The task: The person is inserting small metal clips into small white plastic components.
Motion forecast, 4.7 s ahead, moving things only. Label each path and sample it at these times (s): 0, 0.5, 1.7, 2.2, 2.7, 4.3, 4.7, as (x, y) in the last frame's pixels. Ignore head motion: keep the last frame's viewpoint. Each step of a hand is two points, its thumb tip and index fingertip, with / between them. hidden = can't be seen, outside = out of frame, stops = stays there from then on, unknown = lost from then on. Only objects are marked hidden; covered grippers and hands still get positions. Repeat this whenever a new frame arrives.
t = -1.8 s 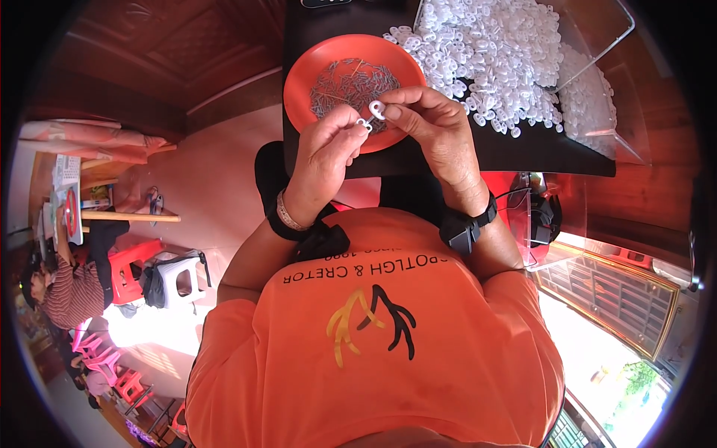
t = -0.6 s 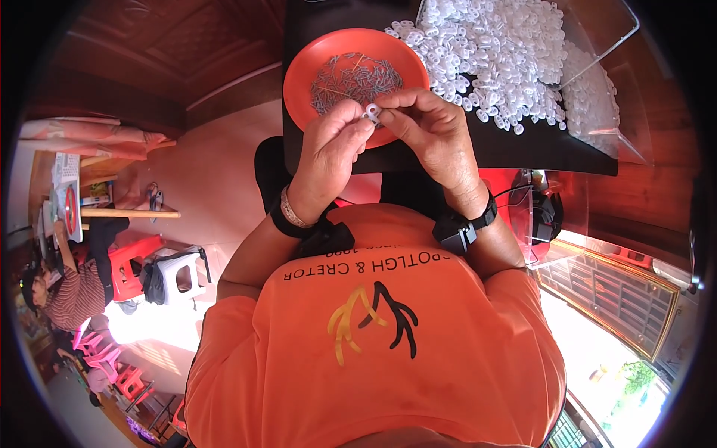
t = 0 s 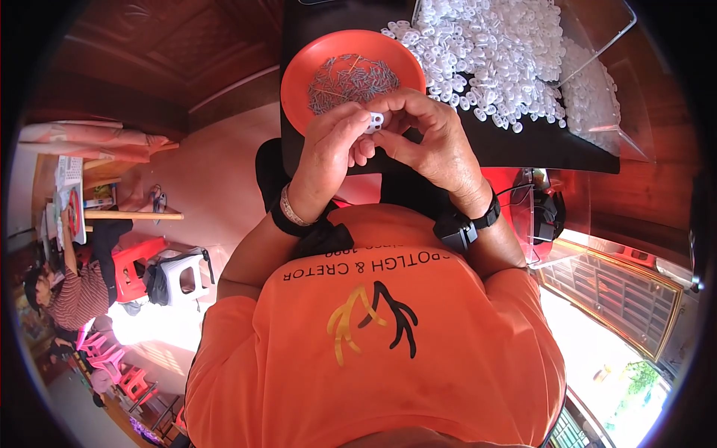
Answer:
left hand: (363, 111)/(374, 132) (360, 110)/(368, 130) (328, 115)/(343, 133) (332, 119)/(345, 137) (342, 121)/(355, 141) (328, 101)/(341, 122) (333, 102)/(344, 123)

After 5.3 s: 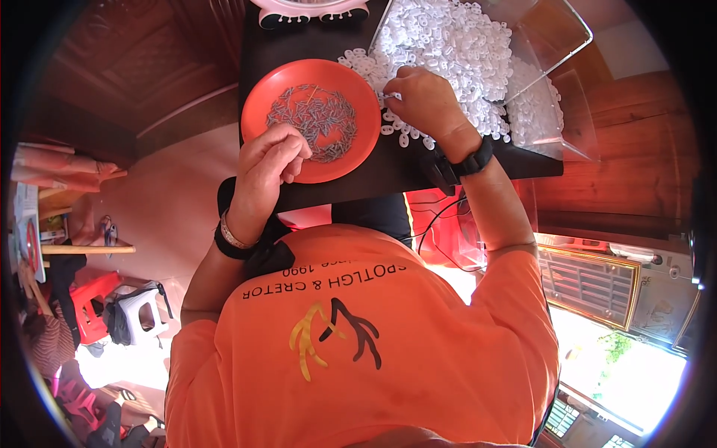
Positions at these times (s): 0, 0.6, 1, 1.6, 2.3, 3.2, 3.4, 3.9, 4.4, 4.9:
white plastic two-hole insert: (389, 96) (356, 120) (325, 134) (289, 126) (294, 135) (292, 118) (270, 126) (265, 137) (292, 136) (314, 140)
left hand: (295, 137)/(303, 158) (332, 127)/(338, 136) (323, 139)/(322, 148) (283, 126)/(296, 136) (286, 130)/(292, 141) (291, 118)/(298, 126) (260, 123)/(270, 131) (258, 138)/(264, 144) (289, 135)/(288, 145) (309, 143)/(307, 140)
right hand: (390, 96)/(393, 92) (364, 126)/(360, 125) (336, 142)/(335, 141) (301, 132)/(305, 126) (303, 151)/(298, 127) (302, 124)/(309, 115) (306, 135)/(305, 128) (316, 134)/(322, 129) (320, 116)/(319, 119) (313, 114)/(313, 118)

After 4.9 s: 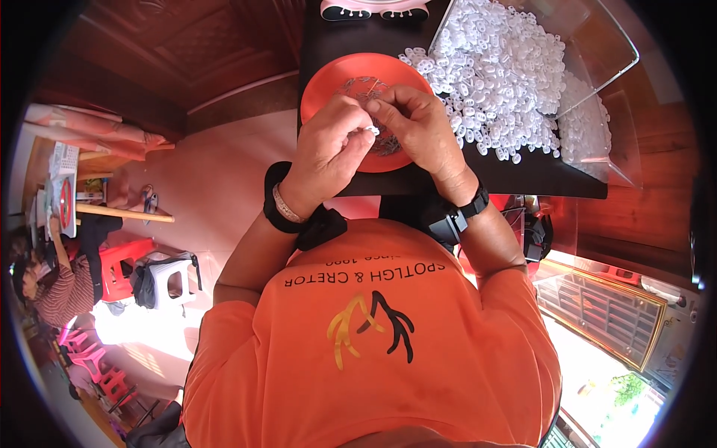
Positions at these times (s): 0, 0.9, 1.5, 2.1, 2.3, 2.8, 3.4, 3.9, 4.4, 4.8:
white plastic two-hole insert: (372, 130) (361, 109) (364, 122) (367, 124) (366, 125) (362, 128) (357, 128) (390, 133) (359, 127) (365, 132)
small metal spring clip: (381, 103) (386, 99) (374, 114) (369, 115) hidden hidden hidden hidden (365, 118) (369, 120)
white plastic oval housing: hidden hidden hidden hidden hidden hidden (452, 119) (398, 114) (376, 115) (376, 121)
left hand: (368, 133)/(365, 130) (358, 111)/(354, 115) (362, 125)/(355, 133) (364, 128)/(359, 134) (367, 132)/(361, 136) (362, 131)/(361, 138) (355, 127)/(354, 137) (388, 132)/(389, 141) (354, 128)/(358, 134) (363, 133)/(361, 141)
right hand: (373, 105)/(372, 109) (391, 98)/(387, 112) (380, 111)/(383, 117) (377, 115)/(381, 121) (375, 121)/(381, 122) (408, 107)/(407, 103) (459, 121)/(458, 110) (408, 112)/(402, 103) (387, 118)/(384, 110) (387, 124)/(381, 112)

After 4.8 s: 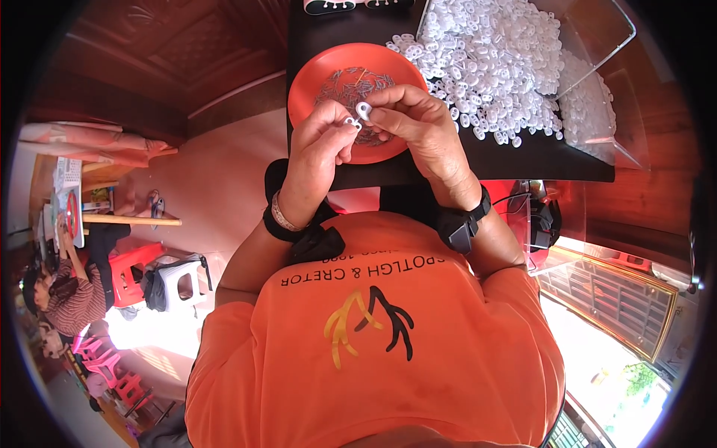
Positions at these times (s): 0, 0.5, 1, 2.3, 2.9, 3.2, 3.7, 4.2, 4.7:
white plastic two-hole insert: (353, 123) (350, 124) (360, 122) (368, 128) (368, 130) (367, 131) hidden hidden hidden
white plastic oval housing: (363, 111) (362, 123) (374, 106) (370, 120) (369, 124) (368, 128) hidden hidden hidden
left hand: (350, 124)/(350, 133) (342, 122)/(348, 129) (354, 123)/(353, 136) (361, 122)/(363, 139) (353, 115)/(367, 131) (349, 121)/(365, 127) (348, 114)/(364, 131) (339, 118)/(357, 132) (340, 123)/(356, 138)
right hand: (375, 114)/(368, 102) (370, 127)/(359, 119) (384, 105)/(370, 96) (374, 137)/(366, 110) (359, 140)/(361, 112) (361, 137)/(362, 114) (489, 93)/(495, 88) (527, 80)/(529, 74) (443, 79)/(441, 68)

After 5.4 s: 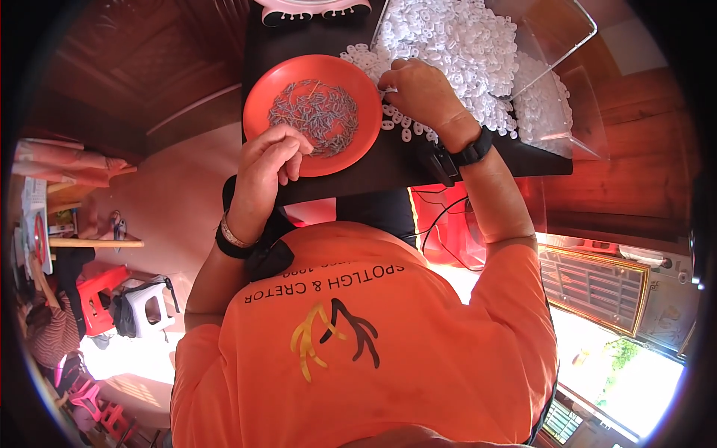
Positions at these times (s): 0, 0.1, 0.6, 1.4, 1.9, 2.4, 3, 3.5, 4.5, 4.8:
white plastic two-hole insert: hidden hidden hidden (331, 140) (311, 130) (266, 130) (279, 139) (318, 133) (318, 118) (325, 134)
left hand: (292, 140)/(307, 152) (291, 139)/(307, 152) (298, 131)/(314, 145) (320, 134)/(329, 150) (304, 130)/(312, 141) (262, 130)/(270, 137) (276, 139)/(279, 149) (315, 138)/(314, 135) (313, 117)/(316, 125) (322, 137)/(320, 138)
right hand: (392, 91)/(390, 88) (393, 88)/(392, 87) (418, 81)/(422, 78) (343, 138)/(340, 130) (321, 132)/(324, 129) (316, 142)/(308, 132) (324, 110)/(331, 110) (330, 99)/(327, 110) (329, 101)/(328, 130) (326, 105)/(325, 138)

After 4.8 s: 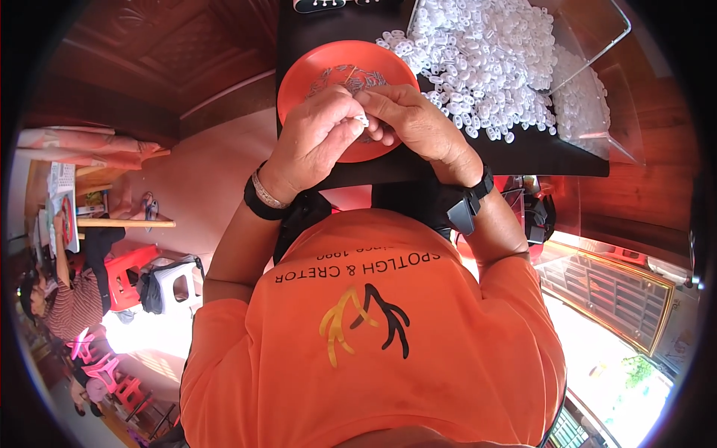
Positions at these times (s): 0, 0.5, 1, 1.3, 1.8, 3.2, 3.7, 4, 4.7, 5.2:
white plastic two-hole insert: (362, 120) (351, 110) (363, 123) (363, 125) (348, 105) (345, 106) (350, 113) (340, 100) (361, 121) (348, 110)
left hand: (358, 122)/(357, 124) (343, 108)/(350, 116) (355, 124)/(357, 119) (357, 129)/(357, 127) (341, 104)/(347, 112) (333, 104)/(343, 109) (344, 114)/(350, 120) (326, 99)/(337, 104) (351, 124)/(354, 120) (340, 107)/(345, 117)
right hand: (362, 91)/(361, 124) (364, 108)/(368, 112) (371, 96)/(371, 118) (364, 105)/(366, 123) (364, 108)/(367, 107) (363, 105)/(366, 111) (360, 103)/(359, 121) (359, 111)/(365, 107) (360, 91)/(360, 114) (361, 112)/(364, 113)

